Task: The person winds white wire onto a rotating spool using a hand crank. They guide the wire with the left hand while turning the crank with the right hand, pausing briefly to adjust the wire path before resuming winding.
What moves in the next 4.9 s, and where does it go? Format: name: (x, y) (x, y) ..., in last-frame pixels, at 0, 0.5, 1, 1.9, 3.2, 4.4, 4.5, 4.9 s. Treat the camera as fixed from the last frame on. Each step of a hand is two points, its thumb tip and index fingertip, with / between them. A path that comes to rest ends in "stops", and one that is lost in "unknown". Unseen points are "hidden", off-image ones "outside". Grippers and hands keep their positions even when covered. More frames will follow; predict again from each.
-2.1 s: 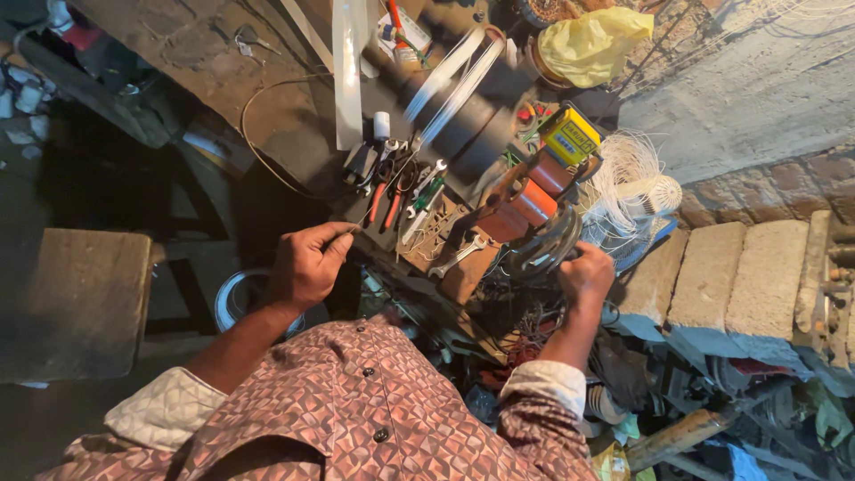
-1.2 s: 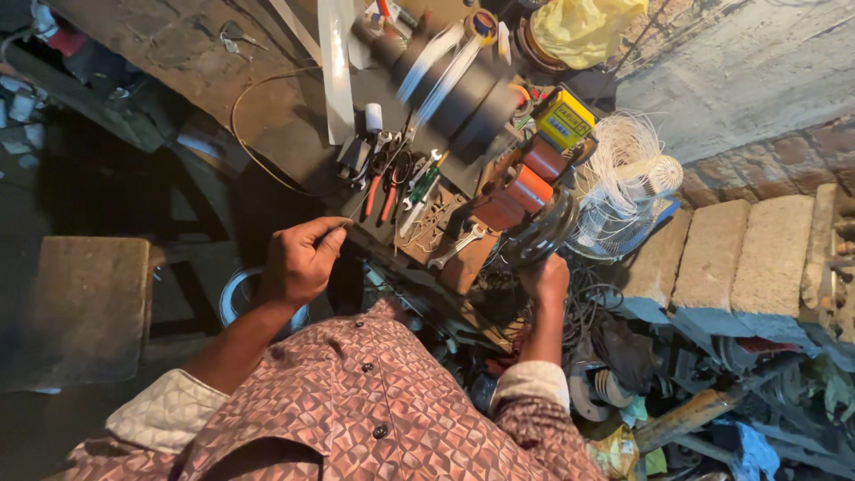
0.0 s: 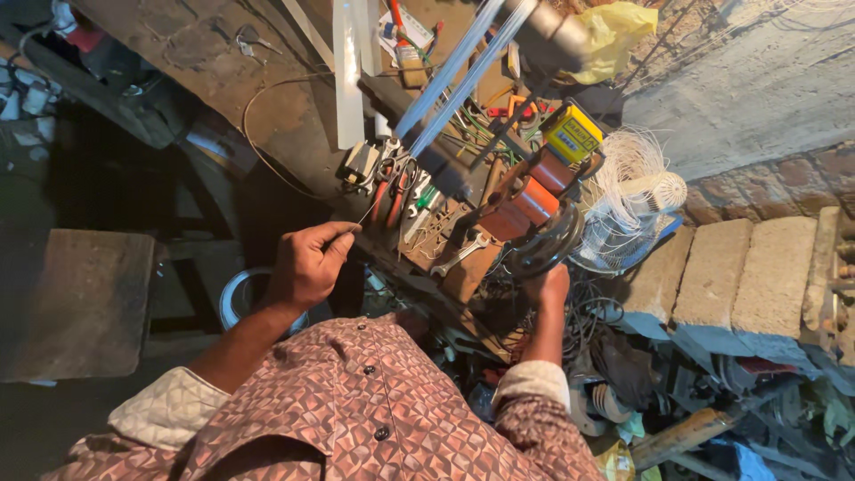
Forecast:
stepped winding spool with white coils: (468, 77) (457, 95) (470, 72) (455, 102) (490, 66) (467, 70) (459, 81) (479, 64)
right hand: (522, 262)/(532, 262) (569, 245)/(576, 238) (549, 219)/(555, 220) (572, 217)/(577, 217) (563, 222)/(572, 227) (518, 259)/(531, 263) (520, 265)/(533, 269) (555, 272)/(557, 262)

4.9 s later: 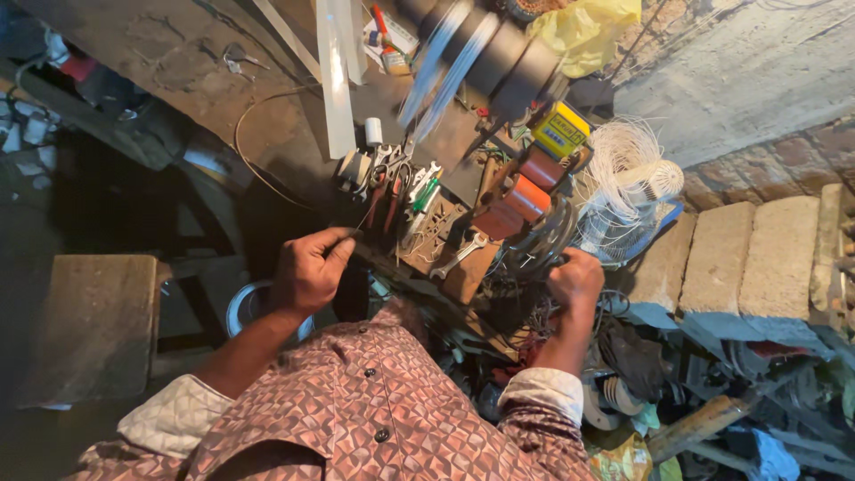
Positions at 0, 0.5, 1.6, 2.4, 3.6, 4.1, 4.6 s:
stepped winding spool with white coils: (468, 64) (469, 60) (445, 92) (457, 75) (437, 122) (444, 109) (442, 105)
right hand: (555, 264)/(557, 254) (558, 207)/(566, 215) (559, 234)/(571, 225) (520, 262)/(529, 259) (537, 241)/(539, 247) (535, 271)/(536, 266) (561, 238)/(568, 233)

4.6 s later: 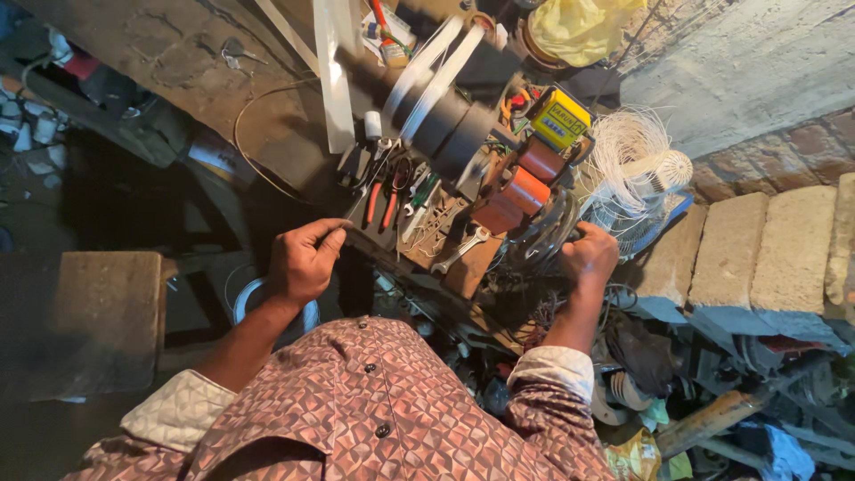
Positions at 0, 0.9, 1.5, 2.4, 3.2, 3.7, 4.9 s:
black hand crank wheel: (542, 231) (541, 231) (546, 231) (566, 242) (562, 231) stops
stepped winding spool with white coils: (438, 94) (452, 71) (440, 94) hidden (431, 124) stops
white wire strand: (355, 207) (360, 205) (369, 197) (374, 234) (442, 280) (549, 253) (475, 199)
left hand: (343, 231)/(348, 223) (340, 232)/(346, 224) (349, 219)/(353, 212) (313, 290)/(316, 280) (387, 325)/(388, 316) (423, 314)/(424, 299) (447, 257)/(497, 250)
right hand: (566, 232)/(573, 227) (563, 203)/(565, 215) (553, 213)/(553, 224) (573, 229)/(569, 229) (558, 283)/(564, 283) (521, 334)/(522, 324) (443, 290)/(451, 286)

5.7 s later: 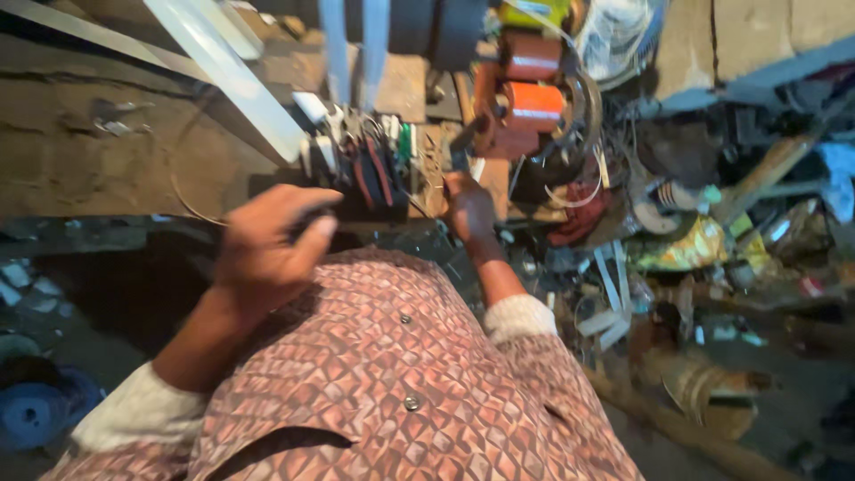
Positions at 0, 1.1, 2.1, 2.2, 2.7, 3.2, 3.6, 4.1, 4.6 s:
stepped winding spool with white coils: (374, 37) outside outside stops
left hand: (325, 221)/(329, 193) (370, 137)/(341, 153) (364, 128)/(355, 75) (369, 134)/(359, 77) (364, 127)/(370, 95) (371, 95)/(376, 90) (374, 97)/(375, 91) (376, 100)/(382, 97) (370, 103)/(376, 96)
right hand: (443, 191)/(444, 187) (416, 140)/(424, 135) (374, 87)/(376, 87) (377, 89)/(377, 84) (369, 103)/(381, 94) (388, 88)/(391, 103) (387, 112)/(395, 98) (391, 93)/(394, 92) (388, 93)/(386, 96)

